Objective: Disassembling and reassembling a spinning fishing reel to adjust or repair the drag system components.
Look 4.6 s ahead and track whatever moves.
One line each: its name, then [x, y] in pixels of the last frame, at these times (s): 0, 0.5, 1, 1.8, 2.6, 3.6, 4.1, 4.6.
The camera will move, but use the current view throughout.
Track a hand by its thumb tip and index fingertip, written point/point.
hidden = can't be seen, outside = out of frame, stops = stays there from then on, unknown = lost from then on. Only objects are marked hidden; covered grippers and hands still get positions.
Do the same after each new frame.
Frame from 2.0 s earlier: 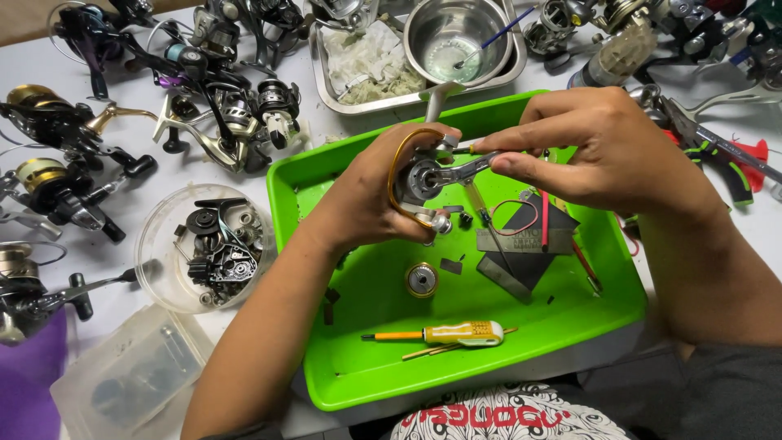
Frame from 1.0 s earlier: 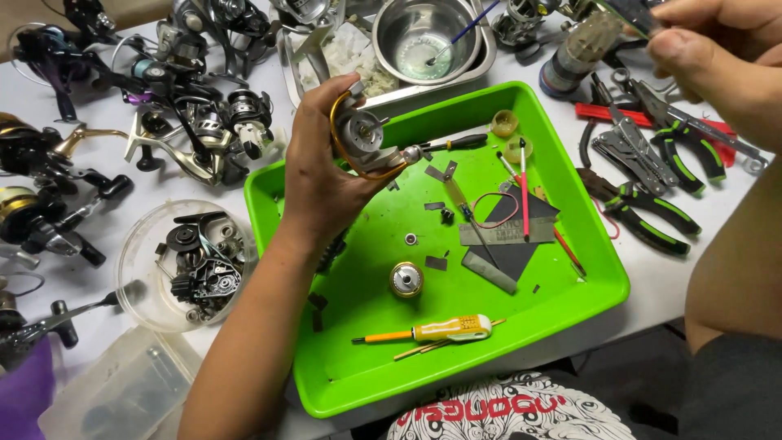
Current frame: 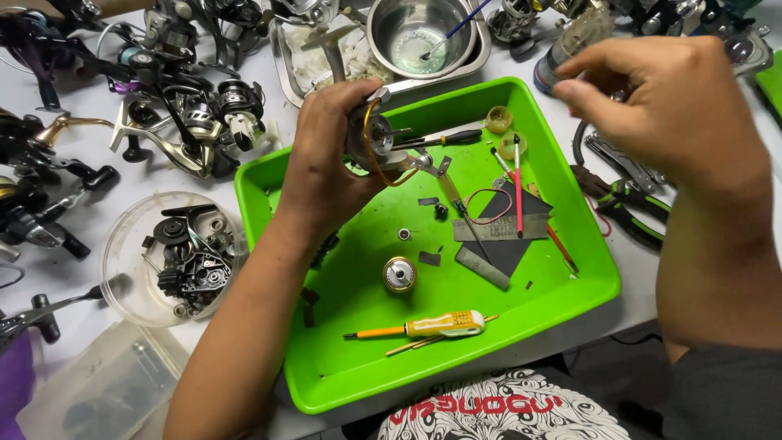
reel rotor with gold bail: [376, 138] [390, 142] [395, 143] [398, 140] stops
left hand: [409, 161]/[373, 89] [410, 149]/[386, 95] [410, 153]/[394, 95] stops
right hand: [562, 95]/[566, 81] [401, 140]/[406, 126] [406, 136]/[416, 130] [415, 135]/[421, 135] [404, 155]/[413, 133] [401, 150]/[408, 126] [401, 150]/[409, 133] [402, 153]/[407, 126]

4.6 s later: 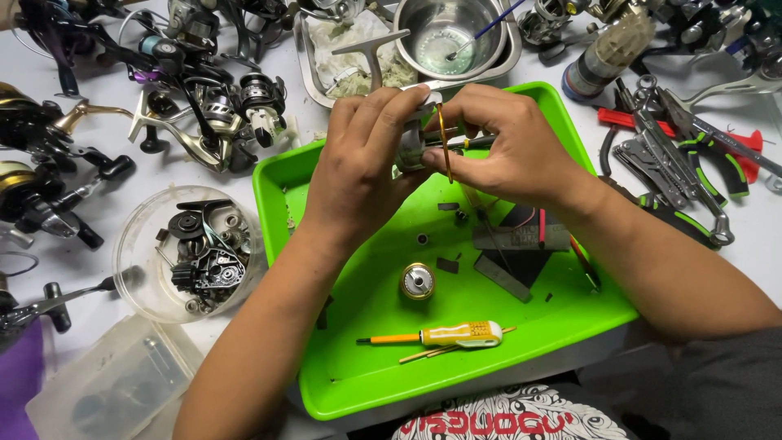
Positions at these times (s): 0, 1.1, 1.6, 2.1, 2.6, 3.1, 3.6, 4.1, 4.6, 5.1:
silver spinning reel body: [382, 122] [388, 124] [383, 121] [335, 101] [346, 98] [380, 139] [387, 141] [364, 122] [358, 118] [346, 115]
reel rotor with gold bail: [419, 139] [425, 144] [424, 140] [362, 106] [375, 108] [416, 144] [442, 126] [535, 67] [494, 156] [423, 188]
left hand: [432, 156]/[421, 92] [439, 153]/[427, 96] [432, 147]/[421, 91] [410, 122]/[347, 57] [420, 135]/[360, 60] [450, 186]/[395, 63] [444, 168]/[381, 51] [414, 132]/[347, 34] [385, 125]/[338, 48] [373, 122]/[324, 45]
right hand: [426, 157]/[434, 130] [431, 142]/[443, 133] [446, 131]/[454, 127] [441, 192]/[438, 185] [444, 180]/[450, 46] [430, 200]/[413, 75] [449, 187]/[444, 61] [592, 15]/[497, 32] [509, 178]/[465, 103] [438, 219]/[395, 160]

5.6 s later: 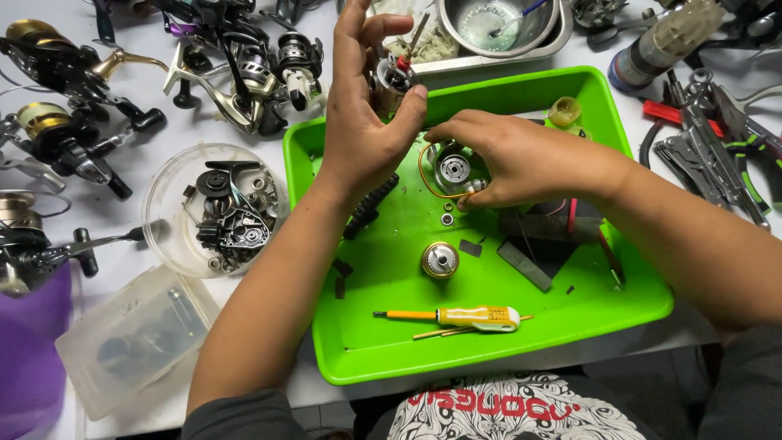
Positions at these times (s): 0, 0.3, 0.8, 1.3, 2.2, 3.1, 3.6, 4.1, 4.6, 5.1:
silver spinning reel body: [391, 79] [402, 82] [437, 94] [448, 99] [452, 94] [443, 99] [445, 104] [441, 108] [426, 89] [426, 91]
left hand: [415, 91]/outside [423, 95]/outside [464, 123]/outside [469, 131]/[375, 5] [473, 133]/[417, 4] [468, 126]/[466, 69] [471, 128]/[466, 78] [469, 126]/[464, 82] [457, 104]/[445, 65] [456, 110]/[444, 68]
right hand: [465, 210]/[427, 137] [465, 130]/[459, 74] [467, 99]/[456, 68] [479, 104]/[453, 74] [475, 107]/[460, 76] [498, 101]/[478, 56] [627, 139]/[610, 100] [544, 192]/[521, 159] [480, 331]/[500, 308] [466, 317]/[483, 308]

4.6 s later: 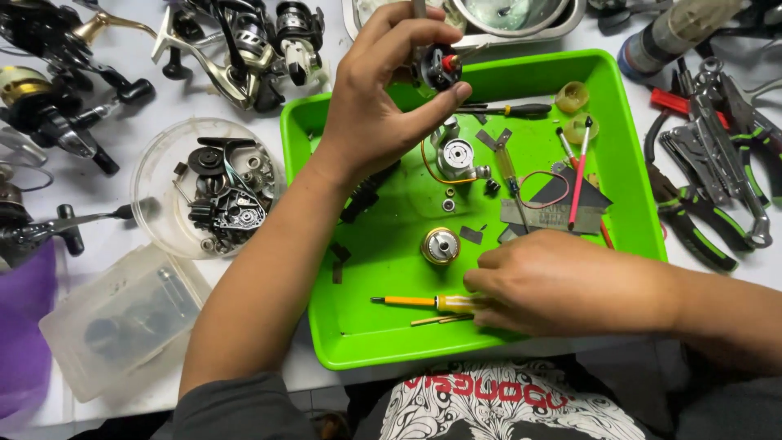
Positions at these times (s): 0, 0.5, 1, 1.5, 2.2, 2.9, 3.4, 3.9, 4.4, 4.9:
silver spinning reel body: [435, 66] [435, 68] [422, 62] [435, 70] [441, 83] [442, 85] [443, 87] [440, 84] [446, 97] [444, 95]
yellow screwdriver: [450, 303] [450, 303] [571, 196] [629, 61] [606, 76] [609, 76] [605, 78] [595, 75] [587, 88] [586, 85]
left hand: [466, 84]/[456, 40] [465, 90]/[455, 43] [456, 78]/[451, 16] [469, 96]/[464, 53] [473, 107]/[470, 64] [474, 107]/[471, 62] [472, 108]/[471, 63] [470, 108]/[465, 63] [470, 118]/[462, 75] [467, 117]/[461, 76]
right hand: [478, 318]/[499, 296] [464, 304]/[481, 295] [616, 211]/[592, 174] [624, 86]/[624, 32] [599, 91]/[601, 53] [601, 89]/[604, 54] [600, 92]/[602, 56] [591, 98]/[593, 56] [587, 104]/[585, 85] [574, 108]/[578, 74]

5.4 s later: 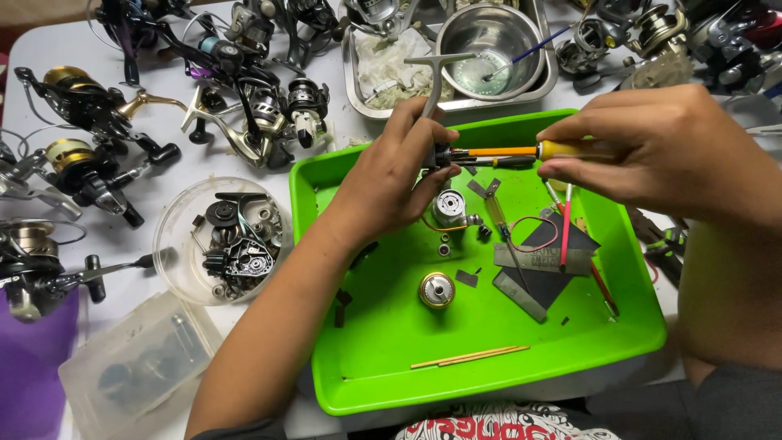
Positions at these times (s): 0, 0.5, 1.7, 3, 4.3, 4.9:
right hand: [551, 175]/[550, 146] [557, 171]/[556, 149] [552, 170]/[555, 139] [578, 157]/[564, 118] [580, 161]/[562, 118] [578, 166]/[558, 114]

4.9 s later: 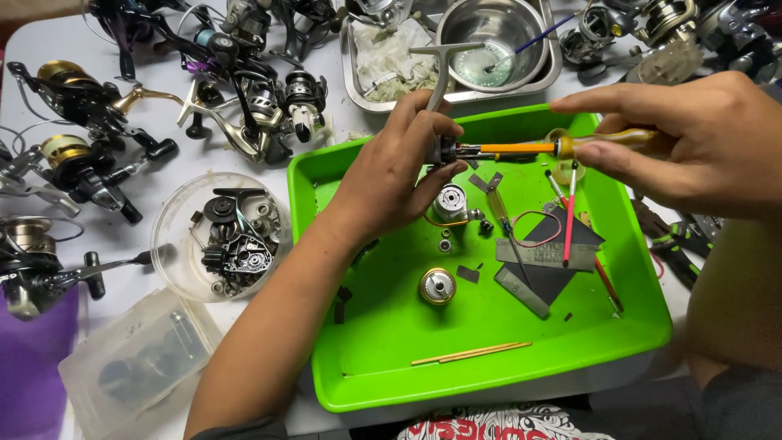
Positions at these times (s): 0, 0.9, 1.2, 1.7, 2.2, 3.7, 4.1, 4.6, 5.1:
silver spinning reel body: [440, 147] [440, 147] [440, 145] [438, 143] [428, 134] [422, 185] [448, 161] [444, 170] [448, 180]
yellow screwdriver: [569, 147] [572, 146] [570, 146] [586, 139] [541, 193] [525, 280] [500, 323] [513, 349] [513, 349]
left hand: [462, 167]/[450, 131] [460, 165]/[448, 130] [461, 166]/[448, 131] [459, 162]/[444, 127] [455, 146]/[443, 115] [451, 201]/[442, 176] [473, 184]/[464, 150] [472, 203]/[456, 156] [477, 216]/[457, 164]
right hand: [581, 159]/[560, 105] [584, 171]/[561, 112] [583, 172]/[560, 120] [589, 149]/[578, 125] [554, 204]/[536, 185] [535, 294]/[520, 280] [496, 319]/[509, 313] [535, 244]/[533, 213] [472, 204]/[473, 168]

